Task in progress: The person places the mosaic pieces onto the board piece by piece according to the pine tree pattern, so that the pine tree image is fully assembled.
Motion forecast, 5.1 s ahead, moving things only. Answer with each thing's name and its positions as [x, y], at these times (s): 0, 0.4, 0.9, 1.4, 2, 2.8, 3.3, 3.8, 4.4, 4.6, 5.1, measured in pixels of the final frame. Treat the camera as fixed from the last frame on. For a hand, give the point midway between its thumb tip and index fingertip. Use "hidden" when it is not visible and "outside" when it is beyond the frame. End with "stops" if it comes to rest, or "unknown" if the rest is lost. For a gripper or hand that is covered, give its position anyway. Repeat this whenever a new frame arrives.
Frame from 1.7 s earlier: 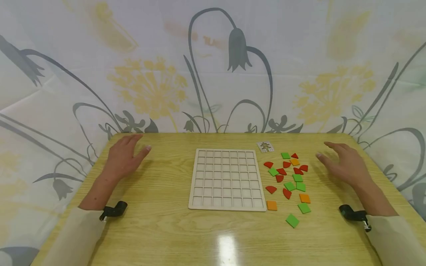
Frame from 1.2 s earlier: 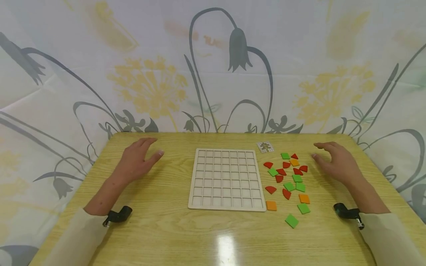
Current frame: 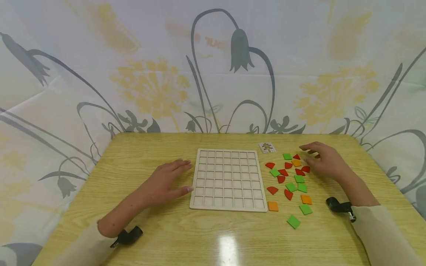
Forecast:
red triangle tile: [297, 157] [297, 157] [297, 157] [297, 156] [296, 157] [297, 157] [294, 156] [286, 153] [272, 151] [267, 150] [256, 149]
left hand: [194, 176] [200, 184] [201, 189] unknown
right hand: [302, 153] [298, 154] [296, 156] [297, 156] [297, 157] [297, 159] [295, 156] [286, 153] [273, 151] [269, 150] [257, 149]

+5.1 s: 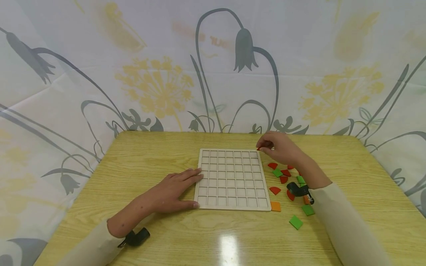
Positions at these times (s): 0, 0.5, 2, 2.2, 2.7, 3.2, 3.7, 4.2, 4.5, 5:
red triangle tile: [259, 149] [247, 149] [230, 155] stops
right hand: [260, 149] [249, 148] [230, 151] [229, 151] [229, 152] [232, 149] [244, 147] [255, 152] [263, 157] [272, 162]

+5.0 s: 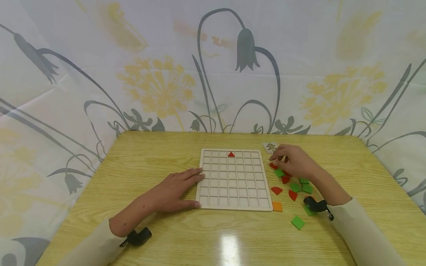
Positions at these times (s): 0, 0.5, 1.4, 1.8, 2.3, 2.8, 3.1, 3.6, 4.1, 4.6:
red quarter-circle tile: [274, 166] [273, 165] [274, 165] [275, 164] [273, 162] [267, 161] [262, 160] [253, 158] [245, 158] [241, 159]
right hand: [273, 162] [273, 166] [274, 167] [274, 165] [271, 161] [266, 160] [262, 159] [253, 157] [246, 156] [242, 156]

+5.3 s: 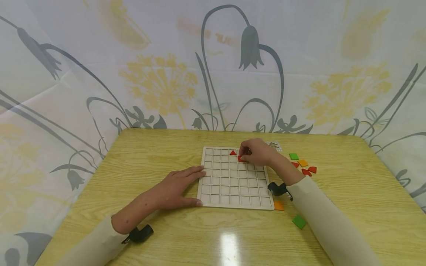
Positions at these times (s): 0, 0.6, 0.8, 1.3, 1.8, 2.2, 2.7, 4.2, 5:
red quarter-circle tile: hidden hidden hidden hidden hidden hidden [288, 171] [287, 170] [273, 163]
right hand: [242, 157] [242, 159] [244, 157] [256, 159] [270, 163] [282, 167] [289, 171] [287, 170] [274, 163]

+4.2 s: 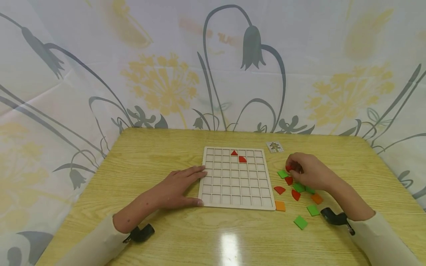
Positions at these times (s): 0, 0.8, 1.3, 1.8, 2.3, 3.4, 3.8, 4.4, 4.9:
red quarter-circle tile: [289, 171] [274, 163] [262, 158] [247, 155] [239, 154] [227, 158] stops
right hand: [288, 171] [276, 163] [262, 158] [249, 155] [240, 153] [228, 154] [228, 156] [233, 156] [247, 158]

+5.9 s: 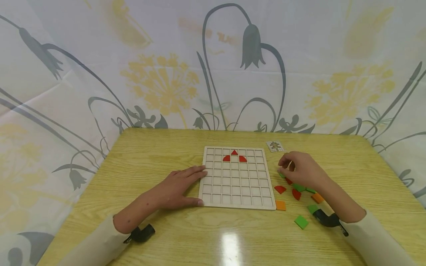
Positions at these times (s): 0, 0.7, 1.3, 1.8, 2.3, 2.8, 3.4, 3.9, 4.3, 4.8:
green square tile: [283, 174] [283, 172] [282, 173] [282, 174] [276, 169] [262, 161] [247, 156] [238, 155] [235, 157] [235, 158]
right hand: [279, 170] [282, 174] [281, 175] [280, 174] [277, 168] [263, 160] [248, 154] [240, 153] [237, 154] [236, 155]

